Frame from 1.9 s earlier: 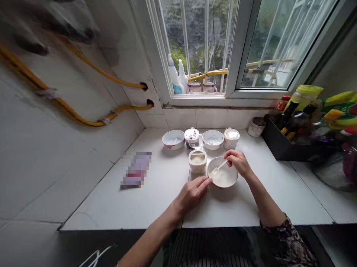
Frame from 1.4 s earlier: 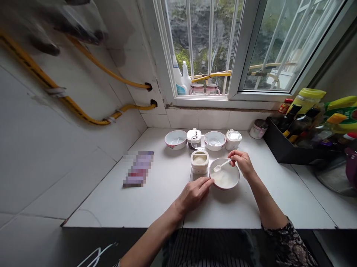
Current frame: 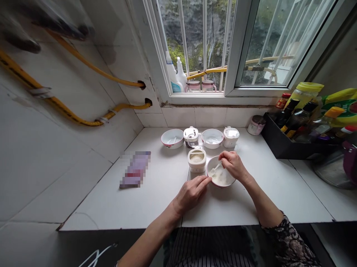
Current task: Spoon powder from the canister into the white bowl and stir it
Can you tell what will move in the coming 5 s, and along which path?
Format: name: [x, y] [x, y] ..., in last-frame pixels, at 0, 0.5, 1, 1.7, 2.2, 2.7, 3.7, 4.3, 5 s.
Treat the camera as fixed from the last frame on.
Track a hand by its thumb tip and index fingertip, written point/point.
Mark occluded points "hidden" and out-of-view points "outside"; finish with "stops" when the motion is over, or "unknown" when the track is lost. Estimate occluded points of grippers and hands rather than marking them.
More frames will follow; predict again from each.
small white plastic spoon: [216, 168] [218, 165] [219, 162] [217, 156] [218, 169] [220, 165] [209, 152] [216, 168] [219, 166]
right hand: [223, 159]/[220, 162] [226, 157]/[224, 158] [229, 154]/[227, 155] [227, 150]/[223, 151] [224, 160]/[220, 163] [228, 156]/[224, 158] [220, 152]/[216, 152] [223, 159]/[219, 163] [227, 158]/[223, 160]

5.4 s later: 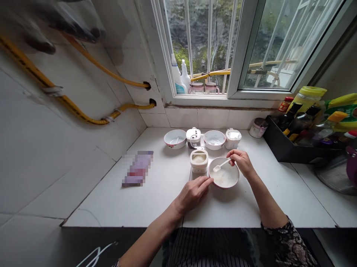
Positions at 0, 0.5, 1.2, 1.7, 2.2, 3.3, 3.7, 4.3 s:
small white plastic spoon: [221, 165] [213, 152] [221, 166] [220, 166] [220, 168] [215, 152] [211, 154] [219, 169]
right hand: [231, 157]/[227, 158] [223, 150]/[220, 150] [226, 158]/[222, 160] [229, 157]/[225, 158] [227, 159]/[223, 161] [225, 149]/[223, 149] [222, 153]/[218, 154] [225, 161]/[221, 162]

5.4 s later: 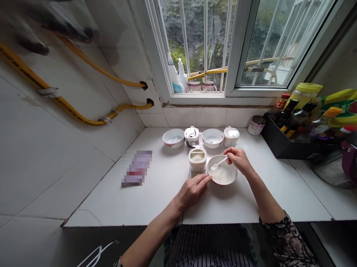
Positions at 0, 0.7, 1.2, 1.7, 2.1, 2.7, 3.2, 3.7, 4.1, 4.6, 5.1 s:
small white plastic spoon: [220, 163] [205, 154] [221, 161] [217, 167] [218, 167] [220, 162] [213, 149] [219, 153] [216, 166] [218, 165] [221, 164]
right hand: [228, 155]/[225, 155] [216, 152]/[212, 152] [228, 151]/[225, 152] [223, 158]/[219, 159] [223, 159]/[219, 161] [228, 154]/[225, 154] [223, 145]/[220, 145] [229, 146]/[227, 147] [222, 157]/[217, 160] [224, 156]/[221, 157] [228, 154]/[224, 155]

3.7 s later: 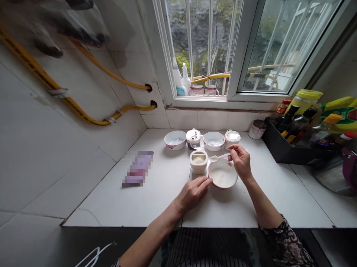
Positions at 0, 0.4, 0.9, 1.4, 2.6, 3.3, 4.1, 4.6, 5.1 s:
small white plastic spoon: [220, 156] [217, 169] [219, 168] [222, 167] [222, 163] [219, 157] [220, 169] [219, 170] [218, 172]
right hand: [231, 149]/[228, 150] [223, 160]/[218, 163] [226, 159]/[222, 160] [229, 158]/[225, 159] [230, 155]/[228, 155] [231, 150]/[228, 150] [226, 158]/[223, 161] [224, 161]/[220, 162] [224, 164]/[220, 165]

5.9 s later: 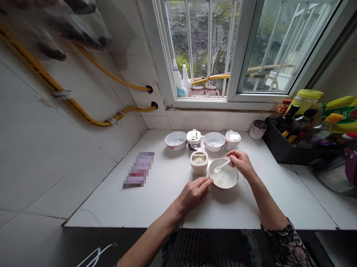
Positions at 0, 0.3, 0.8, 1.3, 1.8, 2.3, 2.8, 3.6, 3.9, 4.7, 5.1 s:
small white plastic spoon: [222, 166] [223, 165] [217, 153] [218, 157] [219, 169] [221, 165] [208, 157] [222, 170] [221, 168] [219, 170] [222, 168]
right hand: [230, 157]/[227, 157] [230, 156]/[228, 157] [226, 147]/[224, 147] [229, 151]/[225, 149] [224, 159]/[220, 161] [228, 155]/[227, 156] [218, 155]/[213, 153] [227, 158]/[222, 159] [226, 158]/[222, 159] [224, 160]/[221, 162] [227, 156]/[225, 158]

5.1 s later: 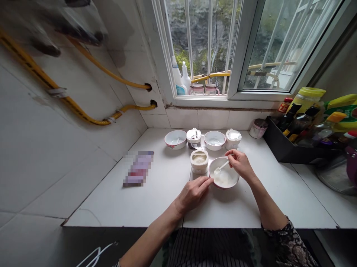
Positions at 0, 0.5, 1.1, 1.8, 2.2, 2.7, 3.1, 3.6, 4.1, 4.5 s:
small white plastic spoon: [222, 167] [219, 157] [213, 155] [221, 166] [222, 166] [223, 161] [207, 156] [222, 163] stops
right hand: [228, 155]/[226, 157] [226, 147]/[225, 149] [222, 149]/[222, 147] [226, 156]/[223, 158] [227, 155]/[224, 158] [228, 150]/[228, 153] [215, 154]/[211, 154] [228, 152]/[226, 152] [226, 154]/[224, 158] [226, 155]/[224, 158]

